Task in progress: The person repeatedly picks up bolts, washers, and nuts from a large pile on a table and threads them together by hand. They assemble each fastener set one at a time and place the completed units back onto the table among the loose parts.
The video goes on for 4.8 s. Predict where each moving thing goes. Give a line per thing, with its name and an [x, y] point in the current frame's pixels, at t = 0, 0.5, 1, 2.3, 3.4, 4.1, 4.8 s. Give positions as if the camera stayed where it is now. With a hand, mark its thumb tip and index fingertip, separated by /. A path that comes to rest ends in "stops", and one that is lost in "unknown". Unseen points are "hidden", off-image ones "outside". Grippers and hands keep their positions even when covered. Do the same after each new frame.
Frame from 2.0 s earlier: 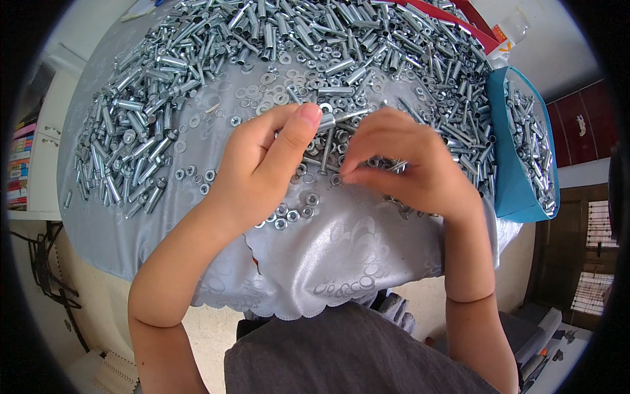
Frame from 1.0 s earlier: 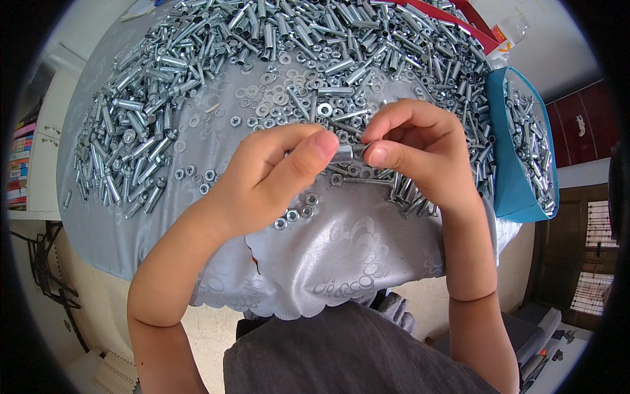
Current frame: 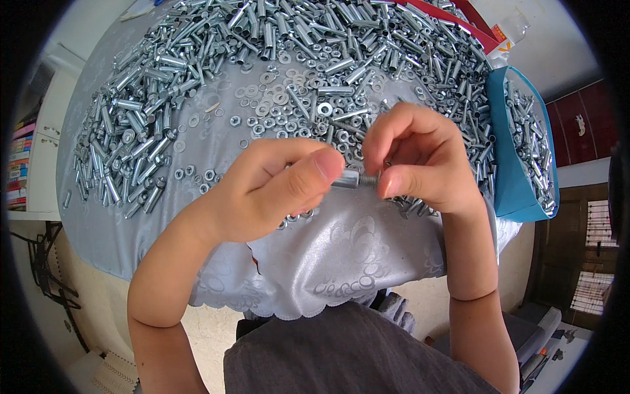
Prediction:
silver sleeved anchor bolt: [342, 178] [331, 146] [314, 132] [312, 127] [325, 135] [326, 136] [305, 109]
flat metal washer: [379, 181] [347, 143] [335, 133] [332, 124] [342, 134] [342, 136] [322, 106]
small spring washer: hidden hidden hidden [379, 105] [359, 136] [352, 139] [328, 106]
left hand: [333, 155]/[322, 199] [325, 125]/[321, 169] [298, 96]/[291, 160] [301, 91]/[272, 152] [319, 111]/[299, 165] [319, 115]/[299, 168] [294, 86]/[273, 145]
right hand: [377, 187]/[378, 157] [356, 157]/[350, 128] [403, 117]/[392, 100] [398, 114]/[389, 105] [368, 140]/[364, 123] [357, 148]/[358, 132] [360, 185]/[346, 174]

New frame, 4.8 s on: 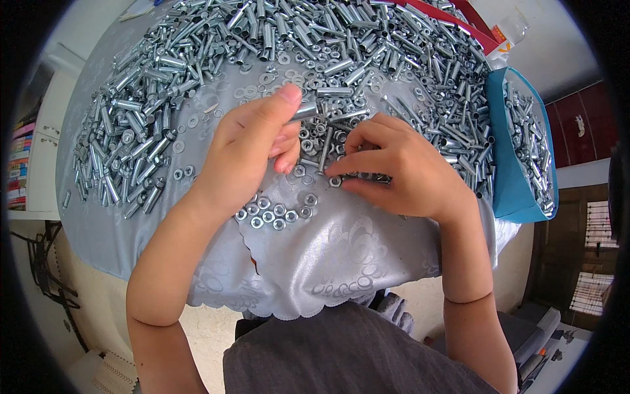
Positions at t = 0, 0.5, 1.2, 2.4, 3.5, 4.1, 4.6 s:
silver sleeved anchor bolt: [303, 110] [305, 115] [316, 129] [337, 158] [345, 171] [351, 164] [343, 167]
flat metal washer: [320, 107] [321, 114] [334, 128] [351, 158] hidden hidden [365, 166]
small spring washer: [326, 107] [326, 114] [338, 128] [355, 158] hidden hidden hidden
silver hex nut: [335, 181] [342, 145] [347, 129] [360, 157] hidden hidden [373, 166]
left hand: [292, 87]/[271, 146] [294, 91]/[270, 149] [306, 104]/[282, 156] [329, 144]/[334, 169] [337, 157]/[337, 179] [338, 158]/[331, 178] [348, 183]/[327, 176]
right hand: [358, 186]/[344, 175] [355, 161]/[349, 138] [353, 146]/[349, 111] [348, 186]/[352, 145] [354, 195]/[363, 174] [353, 168]/[374, 201] [354, 187]/[372, 174]

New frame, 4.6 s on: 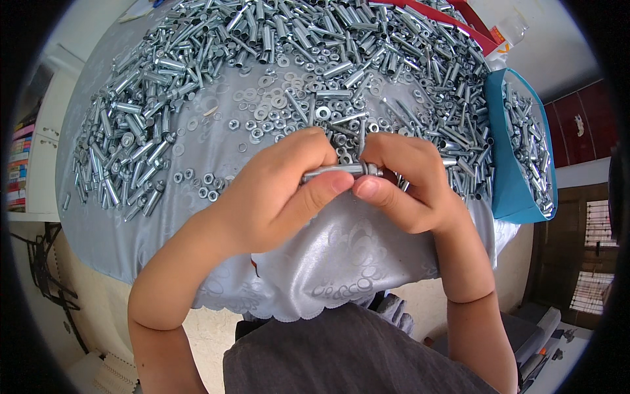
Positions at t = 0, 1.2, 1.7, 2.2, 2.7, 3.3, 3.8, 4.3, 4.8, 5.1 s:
long silver bolt: hidden [327, 155] [320, 151] [325, 134] [316, 130] [325, 152] [333, 148] [296, 119] [315, 129] [328, 149]
silver metal sleeve: hidden hidden hidden [396, 103] [370, 124] [353, 147] [337, 147] [297, 119] [315, 129] [329, 150]
left hand: [347, 187]/[326, 180] [328, 195]/[296, 179] [313, 173]/[295, 172] [299, 132]/[286, 141] [286, 117]/[281, 139] [336, 160]/[322, 170] [332, 149]/[316, 171] [276, 103]/[277, 147] [300, 114]/[287, 155] [317, 136]/[295, 175]
right hand: [354, 191]/[371, 178] [454, 80]/[452, 81] [447, 149]/[444, 129] [396, 119]/[399, 100] [373, 124]/[375, 105] [351, 158]/[353, 128] [355, 153]/[345, 134] [368, 173]/[356, 151] [362, 158]/[360, 144] [361, 148]/[359, 133]

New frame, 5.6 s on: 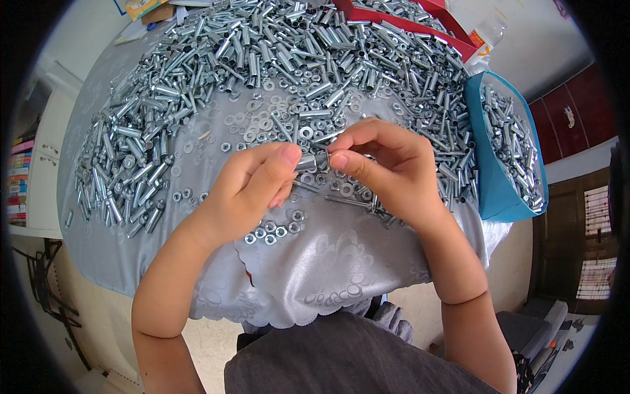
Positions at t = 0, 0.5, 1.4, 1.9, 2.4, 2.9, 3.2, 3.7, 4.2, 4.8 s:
long silver bolt: [303, 164] [283, 143] [285, 139] [288, 141] [305, 160] [304, 160] [308, 169] [291, 149] [297, 154] [291, 148]
silver metal sleeve: [304, 164] [283, 143] [285, 139] [288, 141] [305, 160] [304, 160] [308, 169] [291, 149] [297, 154] [291, 148]
flat metal washer: [328, 159] [296, 138] [296, 134] [298, 138] [317, 159] [316, 159] [320, 167] [306, 147] [311, 152] [304, 146]
small spring washer: hidden hidden hidden [338, 166] [331, 153] [328, 156] [324, 165] [310, 147] [315, 152] [308, 146]
left hand: [291, 148]/[286, 187] [266, 122]/[259, 174] [268, 120]/[263, 170] [272, 125]/[274, 169] [293, 144]/[283, 185] [293, 143]/[287, 184] [295, 151]/[292, 190] [273, 123]/[282, 166] [281, 130]/[274, 173] [274, 123]/[268, 172]
right hand: [337, 161]/[336, 151] [350, 164]/[344, 153] [353, 172]/[352, 158] [345, 169]/[350, 161] [337, 159]/[335, 148] [336, 159]/[334, 151] [326, 177]/[329, 164] [338, 178]/[337, 165] [333, 191]/[330, 177] [334, 160]/[339, 136]

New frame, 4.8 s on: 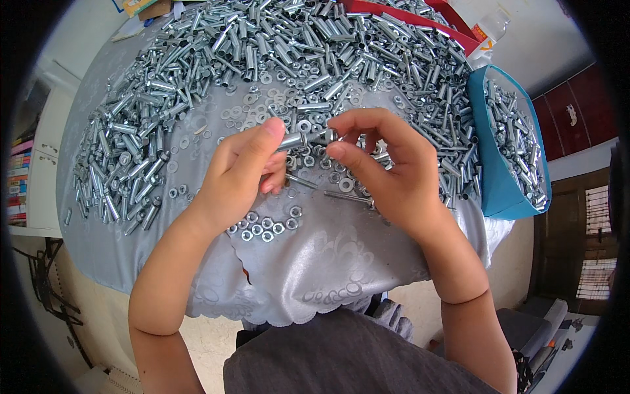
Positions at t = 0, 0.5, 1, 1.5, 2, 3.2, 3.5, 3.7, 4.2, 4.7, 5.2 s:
long silver bolt: [289, 141] [295, 157] [320, 182] [310, 164] [311, 165] [298, 142] hidden hidden hidden hidden hidden
silver metal sleeve: [289, 141] [295, 157] [320, 182] [310, 164] [311, 165] [298, 142] hidden hidden hidden hidden hidden
flat metal washer: [303, 139] [309, 156] [331, 181] [322, 162] [324, 166] hidden hidden hidden hidden hidden hidden
small spring washer: [307, 139] [312, 156] [335, 181] [326, 162] [328, 166] hidden hidden hidden hidden hidden hidden
silver hex nut: [332, 135] [323, 157] [342, 181] [333, 161] [334, 166] hidden hidden hidden hidden hidden hidden
long silver bolt: [298, 179] [298, 179] [298, 179] [298, 179] [298, 179] [298, 179] [298, 179] [298, 179] [299, 179] [305, 158] [291, 132]
left hand: [272, 115]/[266, 166] [281, 134]/[270, 180] [314, 179]/[290, 191] [297, 153]/[280, 188] [297, 152]/[282, 190] [296, 146]/[285, 161] [112, 93]/[135, 86] [209, 82]/[218, 87] [287, 183]/[291, 174] [288, 163]/[292, 149] [279, 139]/[279, 128]
right hand: [335, 154]/[339, 129] [327, 171]/[327, 147] [327, 154]/[350, 205] [325, 178]/[336, 167] [333, 197]/[334, 152] [341, 137]/[345, 177] [405, 84]/[397, 118] [416, 82]/[404, 112] [409, 86]/[402, 98] [323, 141]/[313, 105] [345, 138]/[337, 125]

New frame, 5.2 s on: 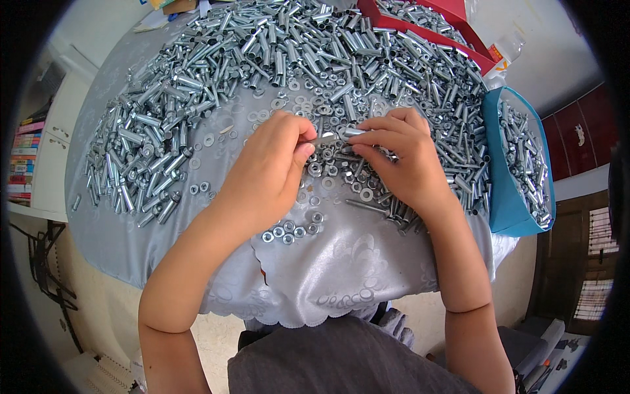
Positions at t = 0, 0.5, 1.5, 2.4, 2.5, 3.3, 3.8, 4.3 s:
long silver bolt: [321, 141] [339, 161] [333, 158] [339, 160] [346, 167] [324, 167] [328, 168] [332, 175]
silver metal sleeve: [356, 133] [422, 105] [361, 154] [339, 160] [347, 167] [322, 167] [326, 168] [331, 175]
flat metal washer: hidden hidden hidden hidden hidden hidden [362, 193] [355, 181]
left hand: [306, 146]/[307, 136] [322, 169]/[328, 157] [327, 166]/[329, 146] [338, 169]/[339, 154] [338, 163]/[332, 161] [314, 148]/[284, 177] [318, 149]/[290, 178] [324, 152]/[298, 184]
right hand: [367, 150]/[361, 137] [414, 117]/[405, 96] [361, 162]/[352, 141] [365, 149]/[366, 173] [365, 151]/[367, 179] [378, 201]/[373, 185] [375, 200]/[377, 188] [363, 188]/[368, 173]

